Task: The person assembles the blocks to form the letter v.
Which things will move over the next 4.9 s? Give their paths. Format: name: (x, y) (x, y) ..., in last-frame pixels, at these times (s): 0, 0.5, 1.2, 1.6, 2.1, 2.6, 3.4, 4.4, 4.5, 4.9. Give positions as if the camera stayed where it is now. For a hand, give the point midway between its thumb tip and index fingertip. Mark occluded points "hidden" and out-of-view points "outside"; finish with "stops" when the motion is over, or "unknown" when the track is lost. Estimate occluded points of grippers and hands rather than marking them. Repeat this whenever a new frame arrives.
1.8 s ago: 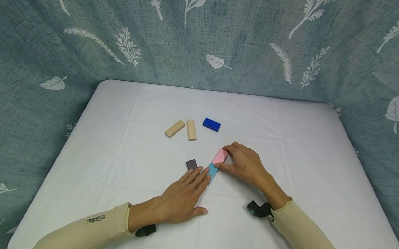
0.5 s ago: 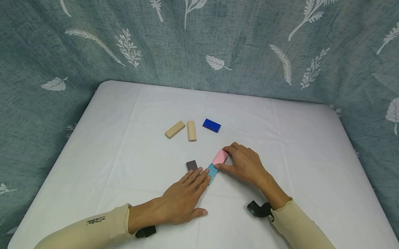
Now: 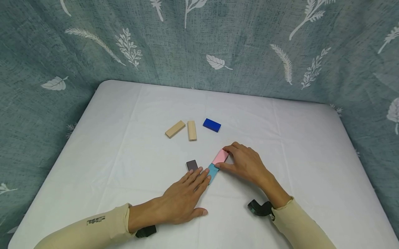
right hand: (224, 157) (225, 155) (227, 142) (228, 136) (225, 128) (222, 126) (217, 125) stops

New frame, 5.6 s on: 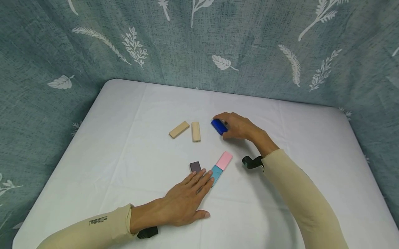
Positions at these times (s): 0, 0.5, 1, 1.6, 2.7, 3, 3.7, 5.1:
dark blue block: (219, 127) (223, 127) (227, 131) (232, 138) (234, 145) stops
right hand: (223, 127) (225, 127) (230, 131) (233, 139) (237, 145) stops

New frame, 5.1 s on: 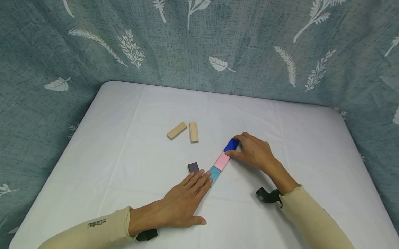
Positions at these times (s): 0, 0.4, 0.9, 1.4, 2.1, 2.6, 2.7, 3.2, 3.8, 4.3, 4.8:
right hand: (234, 146) (234, 146) (235, 145) (234, 146) (232, 152) (224, 164) (223, 168) (220, 173) (213, 182) (204, 186) (203, 188)

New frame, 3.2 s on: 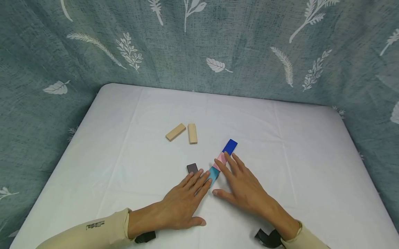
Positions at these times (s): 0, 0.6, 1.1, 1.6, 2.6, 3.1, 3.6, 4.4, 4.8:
left hand: (214, 198) (213, 189) (208, 173) (201, 158) (198, 138) (199, 135) stops
right hand: (219, 174) (212, 182) (203, 187) (201, 188) unknown

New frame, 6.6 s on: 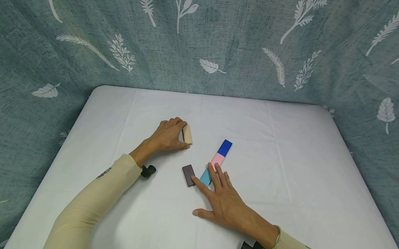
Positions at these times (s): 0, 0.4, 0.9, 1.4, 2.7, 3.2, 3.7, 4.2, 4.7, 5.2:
plain wooden block: (188, 134) (187, 134) (187, 135) (187, 135) (185, 141) (184, 144) (184, 146) (183, 151) (182, 153) (183, 154)
left hand: (193, 134) (193, 135) (193, 135) (192, 135) (190, 142) (190, 145) (190, 147) (189, 151) (189, 153) (189, 154)

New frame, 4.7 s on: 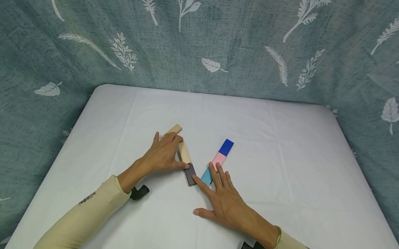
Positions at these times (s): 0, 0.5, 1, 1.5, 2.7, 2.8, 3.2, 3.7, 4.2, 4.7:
left hand: (190, 153) (190, 154) (190, 155) (190, 155) (190, 151) (190, 148) (186, 139) (182, 136) (179, 133) (179, 133)

